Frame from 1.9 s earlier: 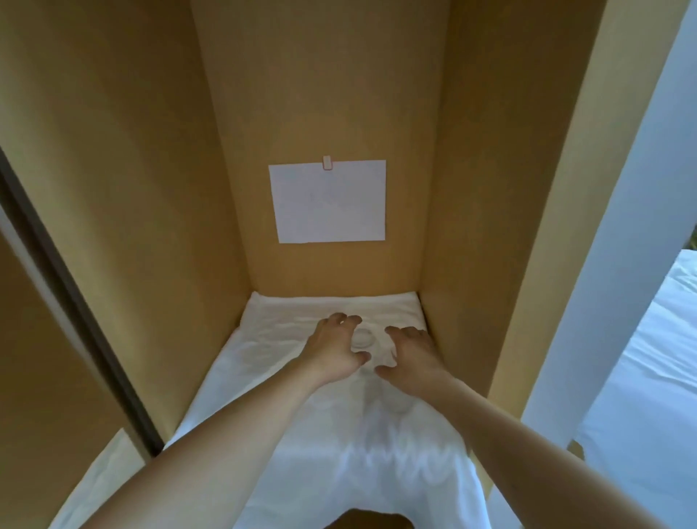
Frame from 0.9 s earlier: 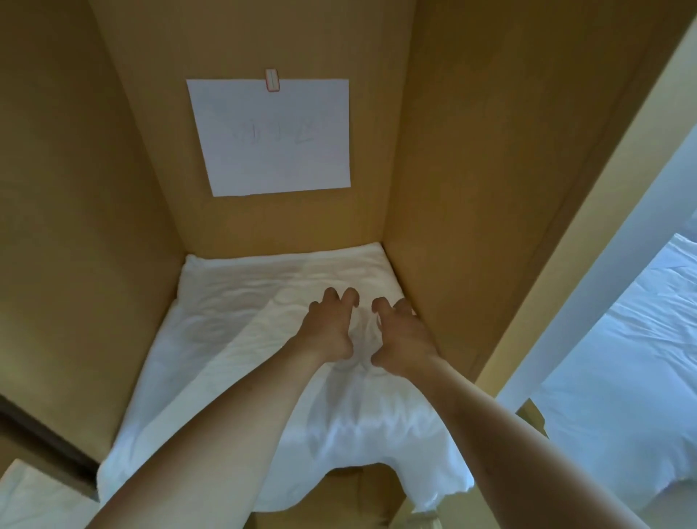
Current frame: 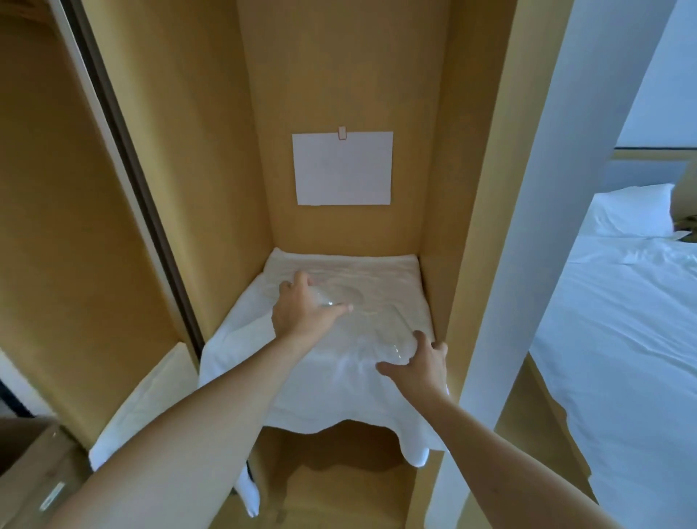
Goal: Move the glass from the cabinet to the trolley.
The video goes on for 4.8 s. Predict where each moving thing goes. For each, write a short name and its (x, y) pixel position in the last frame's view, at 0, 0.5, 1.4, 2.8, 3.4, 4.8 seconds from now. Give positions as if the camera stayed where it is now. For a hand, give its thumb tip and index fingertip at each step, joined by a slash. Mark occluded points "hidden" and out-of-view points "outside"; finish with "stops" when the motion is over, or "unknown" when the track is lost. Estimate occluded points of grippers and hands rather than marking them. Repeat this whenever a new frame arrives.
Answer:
tall clear glass tumbler: (319, 297) (302, 211) (471, 294) hidden outside hidden
tall clear glass tumbler: (394, 336) (391, 266) (639, 404) hidden hidden hidden
left hand: (354, 305)/(315, 284) (326, 215)/(295, 221) (490, 273)/(484, 272) unknown
right hand: (377, 364)/(414, 332) (358, 292)/(419, 263) (559, 359)/outside unknown

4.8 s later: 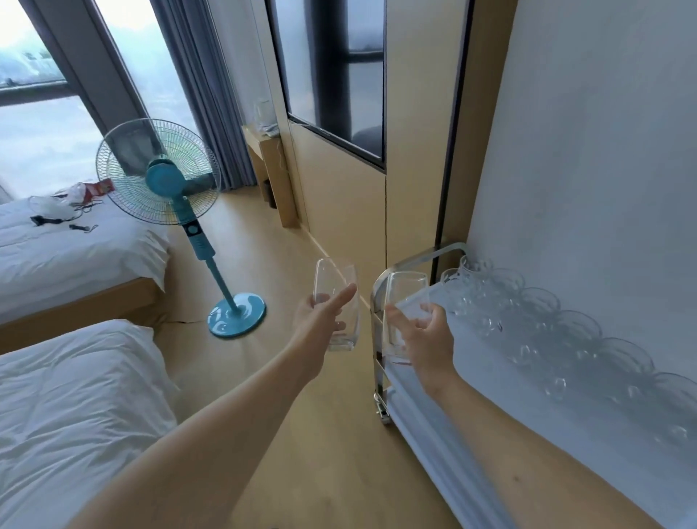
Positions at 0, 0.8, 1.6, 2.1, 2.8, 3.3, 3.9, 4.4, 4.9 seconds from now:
tall clear glass tumbler: (335, 305) (309, 315) (366, 418) (397, 436) (431, 411) (443, 419) (425, 382) (425, 357) (439, 338)
tall clear glass tumbler: (405, 317) (350, 339) (396, 448) (420, 461) (452, 442) (464, 452) (457, 410) (451, 385) (447, 382)
left hand: (355, 286)/(337, 298) (328, 311)/(324, 322) (383, 416)/(368, 420) (413, 441)/(400, 437) (447, 414)/(442, 405) (458, 424)/(456, 408) (439, 383)/(435, 367) (437, 357)/(432, 344) (452, 342)/(444, 323)
right hand: (391, 303)/(420, 301) (347, 330)/(378, 343) (394, 438)/(407, 454) (419, 451)/(435, 464) (453, 428)/(477, 439) (464, 437)/(494, 449) (454, 395)/(479, 403) (447, 376)/(472, 379) (442, 376)/(469, 377)

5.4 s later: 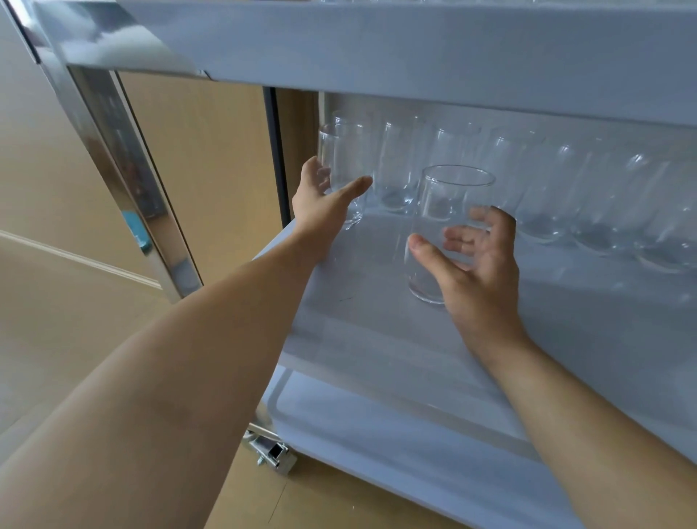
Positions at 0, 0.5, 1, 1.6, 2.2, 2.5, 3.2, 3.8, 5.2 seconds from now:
tall clear glass tumbler: (448, 233) (448, 233) (443, 232) (394, 193) (393, 187) (394, 182) (396, 195) hidden hidden
left hand: (369, 178)/(329, 162) (367, 178)/(309, 160) (368, 255)/(347, 221) (372, 261)/(359, 250) (373, 260)/(360, 252) (373, 260)/(361, 250) (385, 254)/(366, 232) (310, 321)/(278, 284) unknown
right hand: (413, 238)/(466, 212) (415, 235)/(466, 210) (413, 234)/(465, 208) (366, 186)/(416, 174) (363, 180)/(417, 167) (367, 193)/(423, 171) (406, 277)/(437, 237) (447, 333)/(483, 272) unknown

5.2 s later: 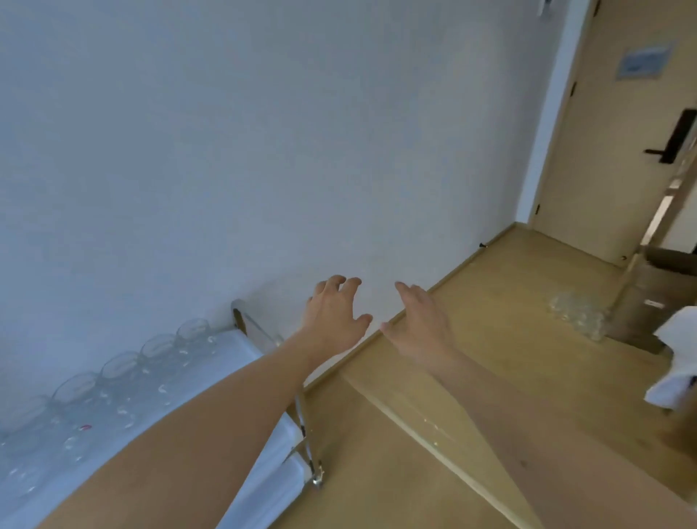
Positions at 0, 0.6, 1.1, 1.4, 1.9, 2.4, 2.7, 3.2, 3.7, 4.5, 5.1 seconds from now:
left hand: (369, 312)/(355, 277) (568, 252)/(559, 222) (597, 236)/(592, 212) (578, 213)/(576, 194) (571, 201)/(570, 187) (589, 198)/(587, 186) (597, 206)/(594, 196) (588, 217)/(585, 211) (573, 222)/(570, 219) (596, 235)/(589, 235) (588, 269)/(582, 269)
right hand: (383, 319)/(400, 280) (585, 259)/(607, 230) (606, 247)/(631, 226) (589, 223)/(609, 210) (583, 214)/(605, 203) (605, 205)/(624, 195) (612, 212)/(625, 207) (596, 227)/(612, 224) (583, 229)/(599, 230) (606, 247)/(615, 253) (595, 281)/(603, 287)

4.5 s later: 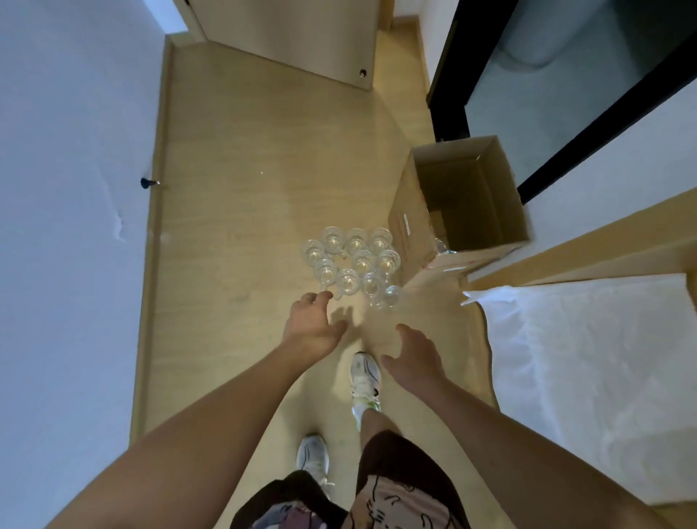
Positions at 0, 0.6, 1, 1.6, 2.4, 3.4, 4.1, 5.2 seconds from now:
dimpled glass mug with handle: (372, 285) (372, 285) (372, 285) (372, 285) (372, 295) (324, 167) hidden hidden
dimpled glass mug with handle: (392, 296) (392, 296) (392, 296) (392, 296) (397, 303) (400, 203) hidden hidden
left hand: (344, 320)/(327, 294) (355, 308)/(343, 295) (361, 315)/(354, 306) (377, 302)/(373, 304) (370, 304)/(370, 310) (312, 186)/(319, 207) unknown
right hand: (381, 355)/(398, 331) (376, 325)/(388, 313) (368, 329)/(378, 321) (376, 304)/(371, 305) (389, 313)/(386, 320) (385, 214)/(384, 227) unknown

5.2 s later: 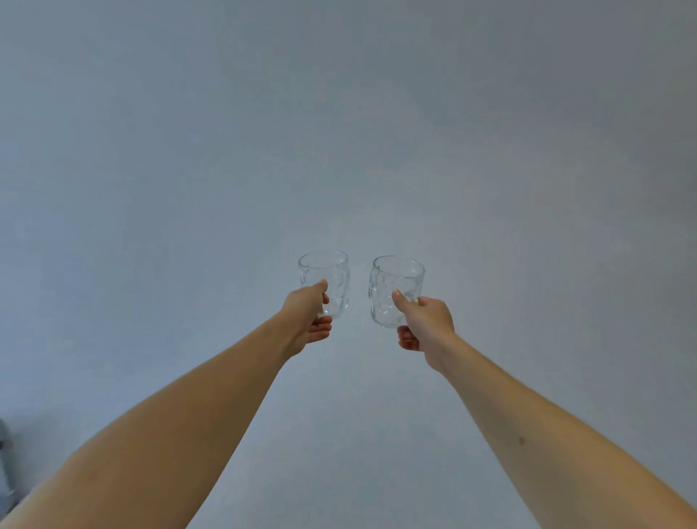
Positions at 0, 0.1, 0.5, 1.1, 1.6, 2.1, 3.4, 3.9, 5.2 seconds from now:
dimpled glass mug with handle: (325, 284) (271, 289) (60, 315) outside outside outside outside outside outside
dimpled glass mug with handle: (395, 290) (342, 295) (132, 318) outside outside outside outside outside outside
left hand: (323, 285)/(326, 303) (271, 290)/(275, 310) (61, 319)/(65, 340) outside outside outside outside outside outside
right hand: (393, 292)/(397, 313) (341, 296)/(346, 317) (142, 317)/(152, 339) outside outside outside outside outside outside

